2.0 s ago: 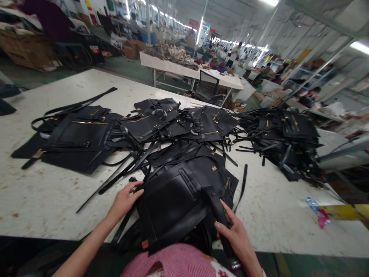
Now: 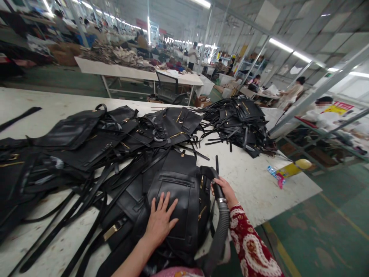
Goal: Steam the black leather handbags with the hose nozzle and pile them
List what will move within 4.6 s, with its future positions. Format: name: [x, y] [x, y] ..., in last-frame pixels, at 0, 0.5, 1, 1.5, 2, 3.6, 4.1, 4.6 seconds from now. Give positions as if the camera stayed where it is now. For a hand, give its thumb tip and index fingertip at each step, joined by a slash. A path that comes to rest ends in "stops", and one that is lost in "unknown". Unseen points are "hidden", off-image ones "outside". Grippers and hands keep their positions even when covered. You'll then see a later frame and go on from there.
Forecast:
black hose nozzle: [213, 179] [204, 184] [163, 180] [168, 165] [160, 179] [161, 186] [169, 199] [145, 267]
black leather handbag: [174, 206] [174, 206] [174, 206] [151, 215] [152, 213] [147, 224] [134, 242] [134, 242]
left hand: [174, 218]/[178, 200] [174, 220]/[178, 201] [174, 223]/[176, 203] [153, 184]/[151, 176] [154, 173]/[156, 174] [152, 192]/[159, 187] [116, 249]/[116, 236] [123, 256]/[129, 246]
right hand: [214, 181]/[212, 178] [205, 189]/[203, 178] [161, 182]/[159, 179] [165, 168]/[166, 159] [159, 181]/[161, 171] [160, 190]/[157, 180] [167, 208]/[170, 187] outside/[148, 257]

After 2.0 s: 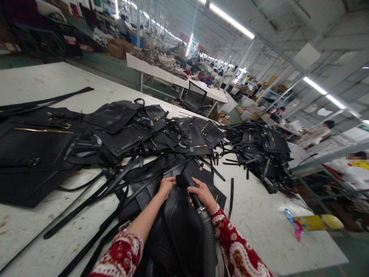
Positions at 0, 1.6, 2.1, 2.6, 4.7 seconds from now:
black hose nozzle: [189, 187] [189, 195] [199, 213] outside [225, 255]
black leather handbag: [180, 222] [183, 235] [188, 255] [188, 255] [160, 227]
left hand: [177, 177]/[177, 179] [173, 197]/[180, 194] [138, 247]/[138, 232] [143, 258]/[146, 248] [106, 205]/[106, 206]
right hand: [189, 189]/[188, 178] [188, 200]/[185, 188] [197, 223]/[199, 200] outside/[175, 272] outside/[229, 248]

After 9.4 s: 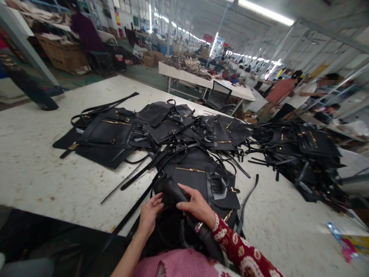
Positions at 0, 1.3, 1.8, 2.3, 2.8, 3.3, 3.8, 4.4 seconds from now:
black hose nozzle: [174, 192] [187, 214] [191, 207] [195, 201] [199, 195] [195, 197] [220, 189] [225, 171]
black leather handbag: [189, 185] [191, 184] [193, 183] [196, 183] [198, 183] [199, 182] [194, 185] [199, 187]
left hand: [166, 204]/[163, 194] [168, 189]/[170, 191] unknown
right hand: [179, 207]/[176, 185] [191, 240]/[184, 208] unknown

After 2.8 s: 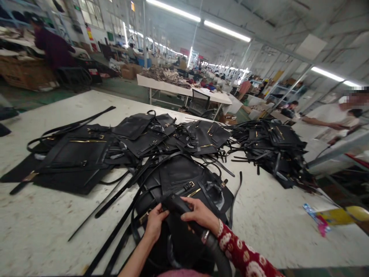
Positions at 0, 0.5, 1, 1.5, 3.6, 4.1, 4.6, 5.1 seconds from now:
black hose nozzle: [180, 208] [176, 211] [201, 196] [206, 177] [236, 210] [246, 211] [258, 213] [226, 215]
black leather handbag: [182, 194] [183, 193] [176, 198] [179, 199] [128, 153] stops
black leather handbag: hidden hidden hidden hidden [194, 201] [191, 198] [188, 195] [186, 201]
left hand: [171, 211]/[170, 200] [169, 212]/[167, 201] [171, 215]/[167, 203] [174, 225]/[169, 216] [185, 191]/[188, 184] unknown
right hand: [182, 219]/[177, 199] [179, 226]/[174, 205] [200, 208]/[200, 189] [206, 174]/[204, 170] [238, 223]/[236, 206] unknown

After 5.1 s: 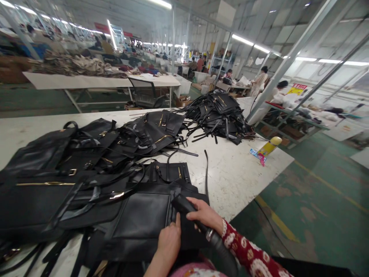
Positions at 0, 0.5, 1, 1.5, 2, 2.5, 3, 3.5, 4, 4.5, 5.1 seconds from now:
black hose nozzle: [188, 209] [184, 193] [187, 195] [202, 209] [196, 231] [179, 216] [138, 259] [137, 272] [163, 261] [228, 258] [222, 244]
black leather handbag: [147, 218] [147, 218] [147, 218] [147, 218] [147, 218] [147, 218] [151, 220] [158, 230] [163, 234] [159, 231] [160, 226]
left hand: [171, 231]/[178, 214] [172, 231]/[177, 214] [177, 229]/[181, 211] [166, 253]/[168, 251] [173, 236]/[171, 239] [135, 261]/[132, 260] [114, 270]/[111, 264] outside outside outside [182, 258]/[180, 267]
right hand: [187, 216]/[181, 199] [184, 200]/[180, 190] [184, 197]/[181, 186] [209, 220]/[198, 200] [207, 243]/[190, 224] [185, 228]/[173, 208] [149, 275]/[133, 251] outside/[133, 257] outside/[166, 248] outside/[232, 246] [229, 263]/[223, 230]

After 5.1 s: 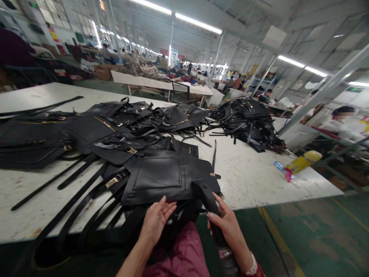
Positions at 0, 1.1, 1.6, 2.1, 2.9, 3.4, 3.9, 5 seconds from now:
black hose nozzle: [208, 200] [217, 207] [202, 203] [211, 192] [212, 191] [206, 199] [217, 186] [204, 167]
black leather handbag: [160, 175] [160, 175] [160, 175] [160, 175] [160, 175] [158, 175] [165, 186] [168, 184]
left hand: [168, 199]/[164, 204] [192, 208]/[193, 199] [184, 191]/[189, 189] [185, 191]/[188, 191] [185, 190]/[187, 192] [182, 192]/[187, 194] [205, 205]/[205, 192] [180, 174]/[179, 162]
right hand: [209, 212]/[212, 194] [220, 226]/[222, 205] [206, 227]/[206, 202] [218, 203]/[215, 189] [220, 203]/[214, 188] [212, 213]/[206, 192] [217, 191]/[218, 180] [201, 167]/[203, 158]

